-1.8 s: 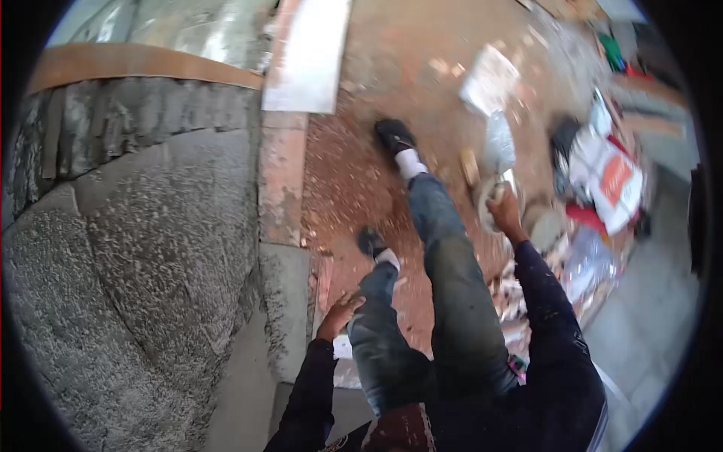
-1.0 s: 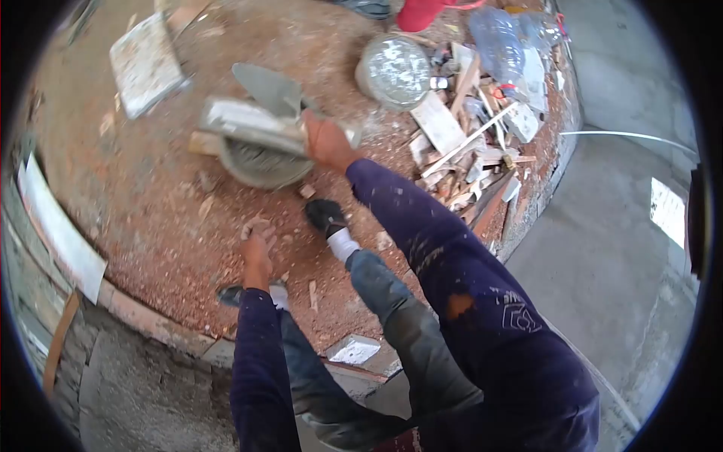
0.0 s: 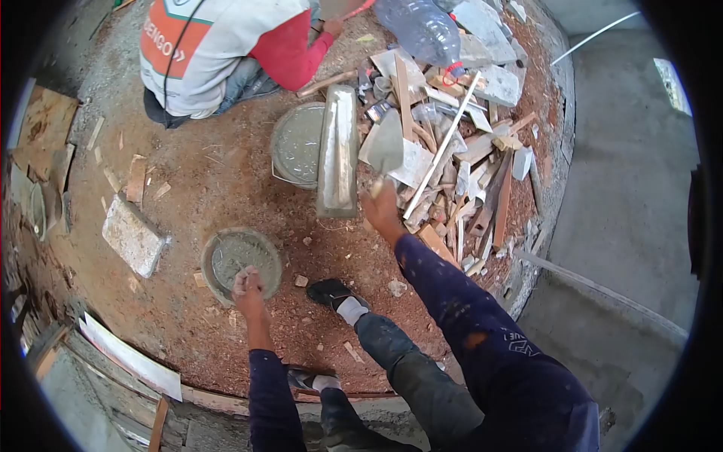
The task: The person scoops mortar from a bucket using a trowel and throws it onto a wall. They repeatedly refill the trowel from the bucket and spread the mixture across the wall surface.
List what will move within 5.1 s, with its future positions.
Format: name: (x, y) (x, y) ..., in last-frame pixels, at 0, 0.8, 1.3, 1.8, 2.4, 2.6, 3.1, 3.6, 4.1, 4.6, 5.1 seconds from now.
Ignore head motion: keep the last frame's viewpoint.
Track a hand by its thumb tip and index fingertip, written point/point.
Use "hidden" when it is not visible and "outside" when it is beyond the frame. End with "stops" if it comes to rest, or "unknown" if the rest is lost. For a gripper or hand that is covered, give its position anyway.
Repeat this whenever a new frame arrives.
pointed trowel with wooden handle: (384, 156) (330, 309) (319, 390) (284, 406) (295, 383) (307, 396) (283, 409) (289, 387) (284, 398) (283, 371) (303, 380)
white mortar bucket with wire handle: (242, 267) (272, 389) (278, 409) (280, 396) (284, 395) (284, 397) (283, 395) (284, 390) (281, 395) (282, 395) (284, 387)
left hand: (248, 271)/(251, 272) (278, 399)/(278, 396) (275, 414)/(270, 412) (286, 404)/(272, 405) (286, 403)/(272, 401) (285, 408)/(275, 400) (285, 407)/(275, 400) (289, 401)/(278, 400) (285, 402)/(268, 403) (286, 402)/(271, 402) (288, 400)/(277, 397)
right hand: (361, 191)/(374, 182) (360, 331)/(358, 318) (344, 401)/(338, 392) (299, 410)/(300, 408) (306, 388)/(309, 386) (314, 402)/(313, 398) (283, 406)/(284, 409) (305, 390)/(301, 386) (297, 402)/(295, 397) (300, 377)/(295, 369) (315, 386)/(306, 377)

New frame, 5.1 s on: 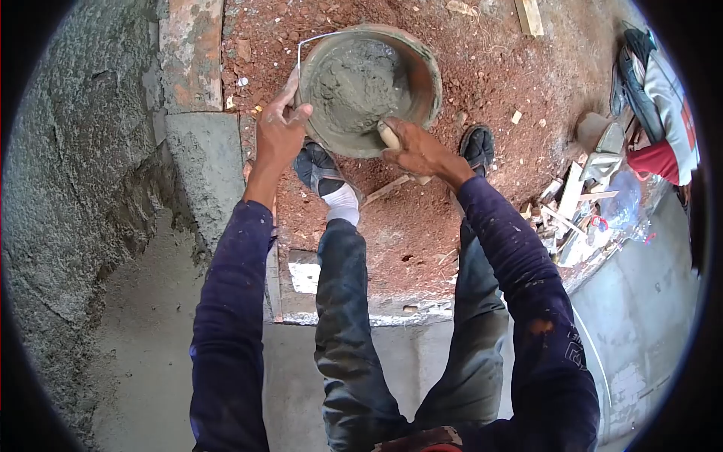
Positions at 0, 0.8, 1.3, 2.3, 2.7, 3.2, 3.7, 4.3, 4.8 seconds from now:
pointed trowel with wooden handle: (382, 127) (406, 94) (384, 95) (418, 59) (402, 141) (413, 124) (390, 99) (405, 89) (429, 95)
white mortar bucket with wire handle: (367, 90) (372, 92) (377, 94) (381, 96) stops
left hand: (313, 105)/(300, 77) (317, 113)/(305, 81) (329, 115)/(313, 82) (331, 116)/(313, 84) (325, 119)/(307, 92) (325, 123)/(306, 95) (326, 124)/(309, 95) (329, 123)/(312, 92) (335, 123)/(310, 97)
right hand: (387, 156)/(385, 130) (419, 129)/(425, 116) (403, 135)/(410, 125) (448, 119)/(452, 114) (412, 161)/(413, 153) (422, 158)/(423, 125) (416, 127)/(423, 121) (426, 121)/(431, 113) (433, 131)/(446, 136)

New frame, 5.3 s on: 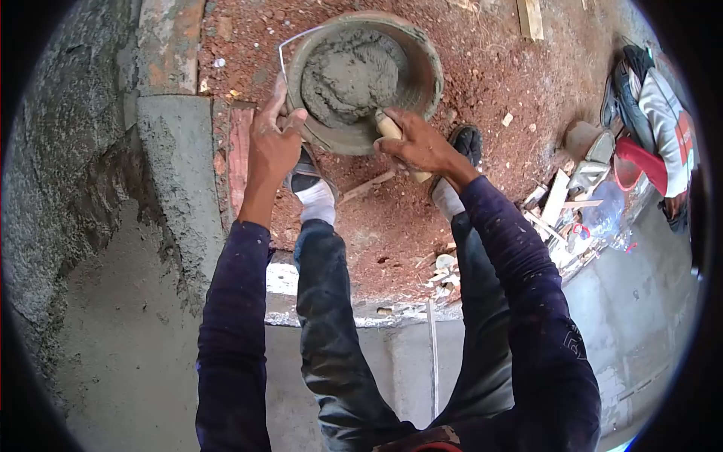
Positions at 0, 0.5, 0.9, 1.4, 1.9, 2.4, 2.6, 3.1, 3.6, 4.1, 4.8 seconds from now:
pointed trowel with wooden handle: (380, 116) (377, 103) (409, 76) (406, 90) (396, 103) (376, 129) (388, 100) (371, 117) (395, 142) (376, 91) (375, 37)
left hand: (307, 111)/(286, 81) (308, 115)/(288, 84) (310, 109)/(289, 80) (312, 114)/(293, 82) (317, 119)/(294, 92) (316, 123)/(300, 101) (315, 124)/(298, 99) (322, 121)/(299, 94) (314, 120)/(294, 94) (320, 131)/(303, 114) (326, 109)/(302, 84)
right hand: (379, 145)/(384, 130) (405, 158)/(416, 147) (420, 119)/(427, 113) (410, 132)/(418, 118) (391, 128)/(399, 139) (394, 191)/(398, 178) (396, 137)/(400, 132) (395, 160)/(402, 150) (389, 153)/(388, 153) (450, 102)/(423, 98) (406, 70)/(419, 72)

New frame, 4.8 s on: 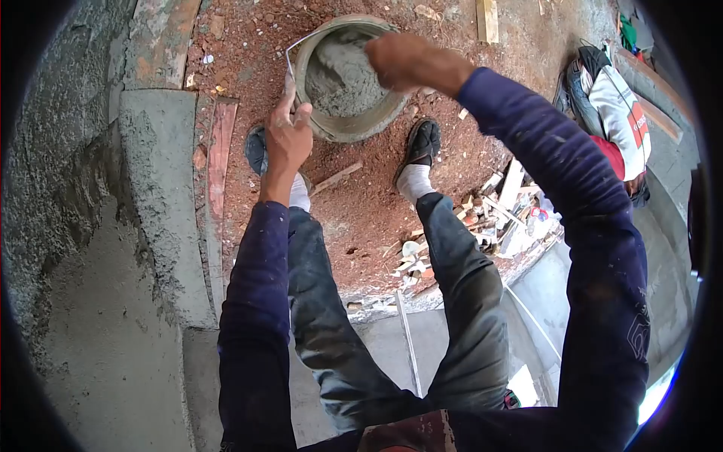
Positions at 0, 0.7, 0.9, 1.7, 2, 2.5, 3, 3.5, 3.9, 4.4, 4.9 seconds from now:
pointed trowel with wooden handle: (359, 43) (376, 80) (368, 85) (390, 316) (411, 330) (337, 405) (87, 198) (194, 332) (392, 131) (610, 130) (430, 255)
white mortar bucket with wire handle: (351, 78) (346, 83) (353, 85) (322, 261) (323, 278) (230, 275) (196, 319) (206, 311) (272, 183) (325, 258) (461, 178)
left hand: (314, 102)/(292, 80) (310, 118)/(299, 106) (316, 125)/(312, 109) (304, 329)/(278, 300) (306, 342)/(288, 329) (239, 328)/(221, 309) (220, 357)/(213, 350) (238, 362)/(223, 347) (347, 284)/(306, 262) (444, 296)/(418, 280) (520, 187)/(516, 187)
right hand: (384, 71)/(393, 73) (404, 127)/(409, 115) (384, 128)/(389, 104) (414, 333)/(413, 302) (443, 346)/(452, 319) (368, 428)/(355, 417) (90, 249)/(96, 233) (296, 349)/(288, 330) (466, 141)/(427, 86) unknown

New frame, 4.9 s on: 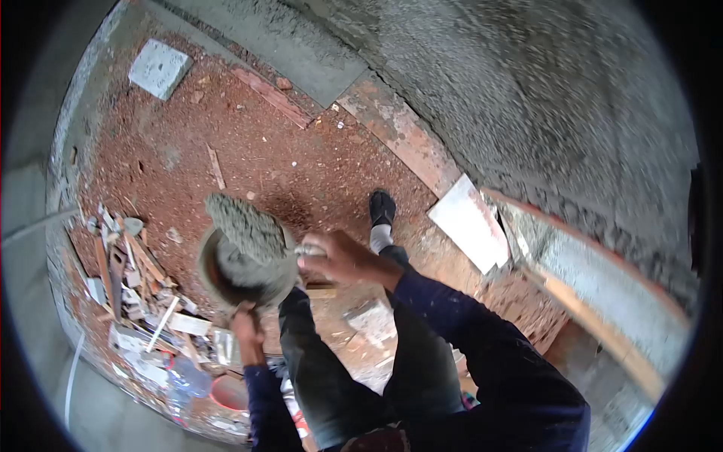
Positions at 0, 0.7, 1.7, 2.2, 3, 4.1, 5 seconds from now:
pointed trowel with wooden handle: (269, 240) (412, 221) (320, 329) (489, 124) (435, 312) (445, 147) (459, 345)
white mortar bucket with wire handle: (246, 263) (352, 268) (291, 311) (343, 329) (398, 277) (376, 333) (438, 335)
left hand: (249, 303)/(247, 301) (349, 306)/(345, 298) (301, 349)/(299, 355) (353, 362)/(342, 356) (388, 324)/(366, 306) (389, 362)/(378, 359) (426, 365)/(410, 353)
right hand: (306, 259)/(311, 245) (453, 231)/(451, 219) (342, 342)/(341, 320) (494, 143)/(498, 152) (437, 325)/(439, 305) (448, 165)/(445, 169) (460, 354)/(458, 339)

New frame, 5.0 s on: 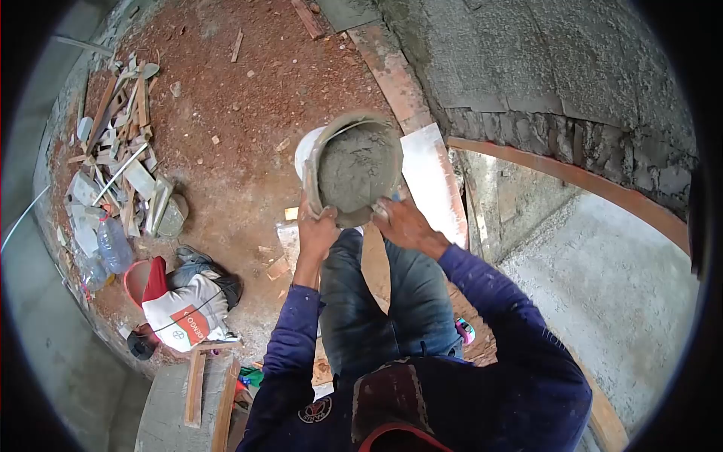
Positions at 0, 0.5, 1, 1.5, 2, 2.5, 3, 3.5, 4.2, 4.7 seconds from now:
pointed trowel with wooden handle: (378, 208) (337, 173) (466, 91) (421, 182) (385, 204) (421, 115) (444, 169) (392, 241) (389, 180) (494, 135)
white mortar bucket with wire handle: (354, 167) (308, 178) (335, 193) (396, 162) (354, 178) (325, 197) (377, 194) (376, 206) (361, 189) (365, 205)
left hand: (331, 209)/(318, 183) (301, 217)/(291, 210) (330, 223)/(325, 219) (379, 196)/(370, 164) (336, 214)/(322, 199) (321, 227)/(313, 221) (365, 227)/(349, 211) (353, 243)/(345, 216) (354, 220)/(338, 205) (353, 235)/(342, 221)
right hand: (376, 218)/(379, 204) (363, 190)/(362, 180) (478, 110)/(475, 117) (434, 193)/(437, 188) (390, 216)/(397, 204) (433, 137)/(429, 137) (470, 188)/(473, 190) (397, 254)/(399, 240) (410, 196)/(411, 193) (495, 163)/(492, 168)

